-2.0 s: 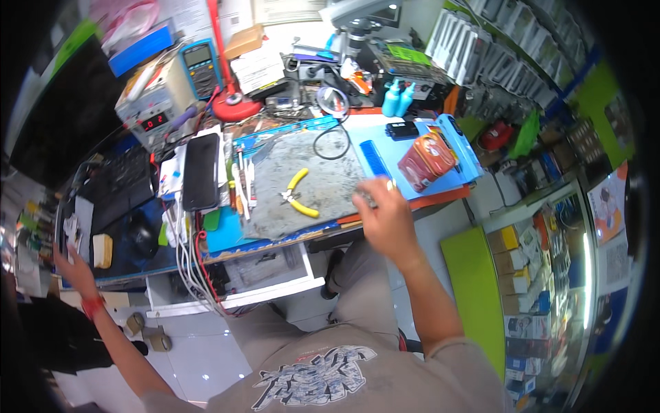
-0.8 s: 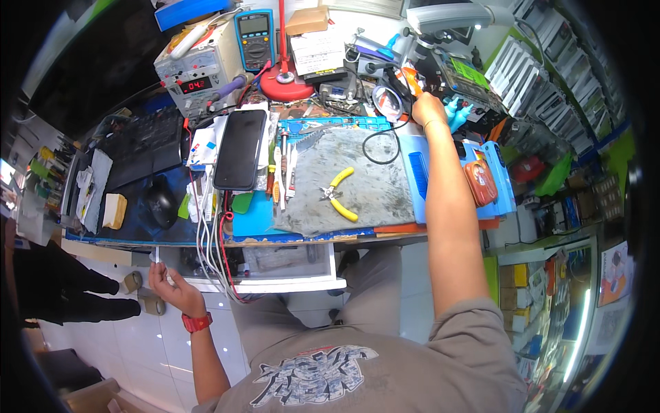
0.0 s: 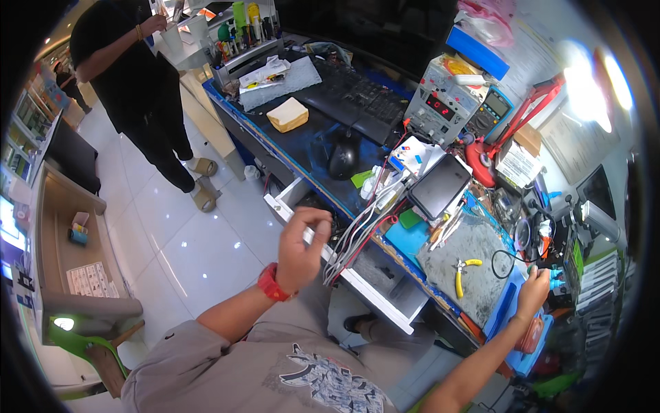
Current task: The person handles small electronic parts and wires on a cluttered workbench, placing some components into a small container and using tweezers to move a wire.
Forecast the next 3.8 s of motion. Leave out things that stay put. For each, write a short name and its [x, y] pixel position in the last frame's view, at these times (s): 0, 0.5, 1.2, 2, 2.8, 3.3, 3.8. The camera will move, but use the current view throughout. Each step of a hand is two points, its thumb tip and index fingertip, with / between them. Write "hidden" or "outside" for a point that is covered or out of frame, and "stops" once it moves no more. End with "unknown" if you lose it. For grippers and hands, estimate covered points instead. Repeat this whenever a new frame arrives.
green flux syringe: [533, 272] [317, 185] [291, 153] [230, 59] [294, 87] [280, 74] [280, 78]
left hand: [327, 226]/[328, 215] [312, 175]/[331, 167] [287, 149]/[290, 139] [246, 57]/[239, 50] [288, 91]/[282, 84] [275, 76]/[274, 69] [274, 84]/[271, 77]
right hand: [536, 267]/[537, 274] [330, 250]/[338, 229] [359, 291]/[371, 274] [391, 334]/[405, 322] [387, 339]/[399, 328] [377, 333]/[389, 321] [378, 334]/[391, 321]

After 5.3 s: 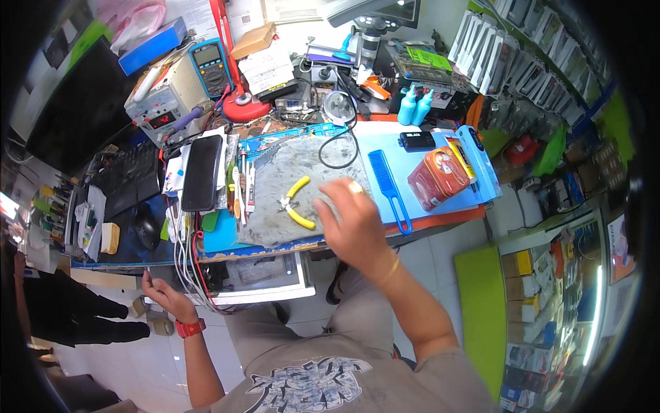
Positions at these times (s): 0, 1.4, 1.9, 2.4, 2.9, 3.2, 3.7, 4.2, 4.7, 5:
microscope ring light: [338, 106] [347, 95] [354, 90] [357, 95] [359, 90] [362, 91] [357, 90] [354, 90] [349, 91] [344, 92]
left hand: [154, 280]/[147, 272] [158, 280]/[151, 268] [159, 282]/[151, 271] [159, 283]/[151, 271] [163, 278]/[152, 270] stops
right hand: [321, 200]/[326, 186] [382, 113]/[383, 109] [377, 113]/[379, 113] [384, 121]/[387, 120] [376, 112]/[378, 114] [387, 116]/[389, 118] [377, 113]/[379, 111] [380, 119]/[384, 119] [380, 118]/[383, 114] [376, 121]/[377, 117]

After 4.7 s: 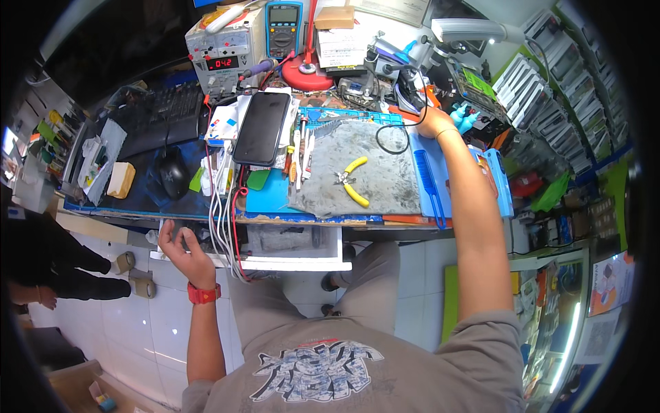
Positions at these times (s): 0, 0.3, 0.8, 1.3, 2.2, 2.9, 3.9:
red square tin: [488, 181] [488, 181] [488, 181] [488, 181] [488, 181] [488, 181] [461, 173]
red tin lid: [491, 179] [491, 179] [491, 179] [491, 179] [491, 179] [491, 179] [469, 167]
right hand: [424, 124]/[425, 121] [420, 125]/[420, 122] [422, 127]/[424, 135] [424, 145]/[429, 156] [335, 169]/[341, 166] [302, 140]/[307, 141] [450, 183]/[473, 154]

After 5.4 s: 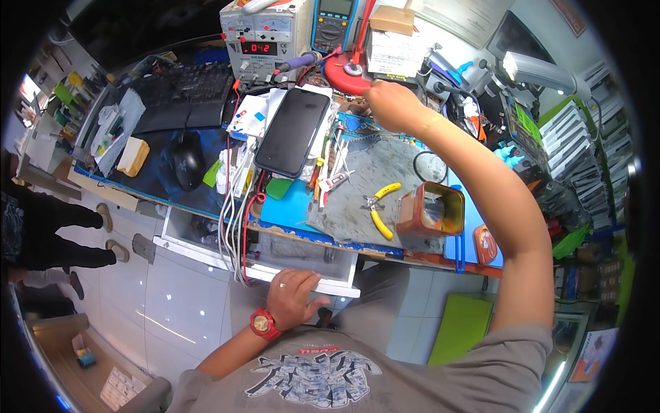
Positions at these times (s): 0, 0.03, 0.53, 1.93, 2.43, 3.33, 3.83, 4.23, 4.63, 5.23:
left hand: [329, 300]/[317, 277] [329, 299]/[316, 277] [374, 338]/[381, 327] [367, 345]/[376, 339] [366, 338]/[376, 332] [365, 341]/[378, 334] [365, 342]/[379, 335] [365, 342]/[378, 334] [368, 339]/[376, 330] [369, 343]/[381, 337]
right hand: [377, 107]/[378, 106] [376, 106]/[377, 106] [372, 106]/[372, 106] [453, 214]/[448, 201] [360, 103]/[360, 103] [341, 97]/[340, 93] [354, 86]/[353, 83] [456, 203]/[462, 199] [366, 104]/[371, 107] [360, 101]/[364, 103]

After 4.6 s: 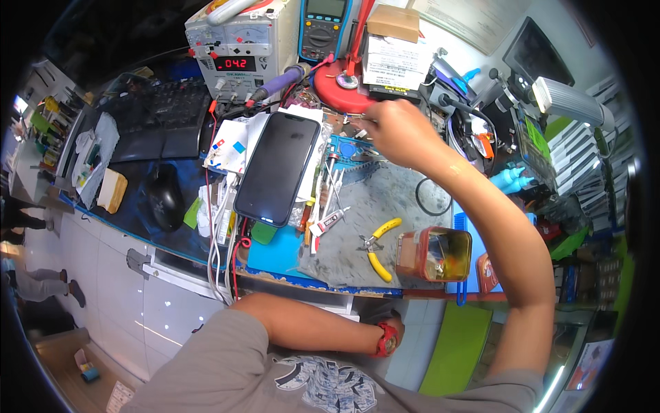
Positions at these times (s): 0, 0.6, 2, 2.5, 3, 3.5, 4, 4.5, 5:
left hand: [366, 356]/[375, 347] [367, 363]/[379, 356] [368, 359]/[375, 356] [385, 354]/[390, 352] [304, 322]/[326, 299] [77, 133]/[81, 125] [162, 265]/[145, 241] [183, 256]/[167, 239] [187, 257]/[172, 241]
right hand: [385, 132]/[390, 134] [377, 124]/[381, 126] [369, 122]/[371, 121] [398, 116]/[398, 113] [324, 323]/[321, 319] [340, 339]/[344, 323] [425, 154]/[423, 153] [396, 127]/[396, 126] [390, 128]/[393, 124]

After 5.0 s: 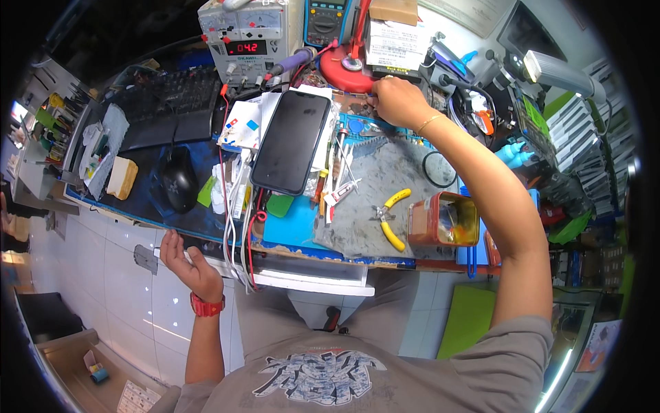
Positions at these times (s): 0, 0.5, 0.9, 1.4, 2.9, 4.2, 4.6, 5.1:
thin metal tweezers: hidden hidden hidden hidden [359, 145] [287, 293] [300, 297] hidden
left hand: [189, 248]/[173, 234] [189, 247]/[173, 233] [191, 246]/[176, 232] [193, 245]/[177, 232] [197, 242]/[181, 232] [281, 286]/[288, 277] [295, 291]/[297, 275] [368, 186]/[356, 180]
right hand: [378, 101]/[381, 98] [374, 99]/[377, 97] [379, 101]/[378, 97] [388, 99]/[383, 91] [371, 142]/[374, 137] [351, 314]/[358, 304] [355, 314]/[359, 297] [361, 335]/[362, 323]

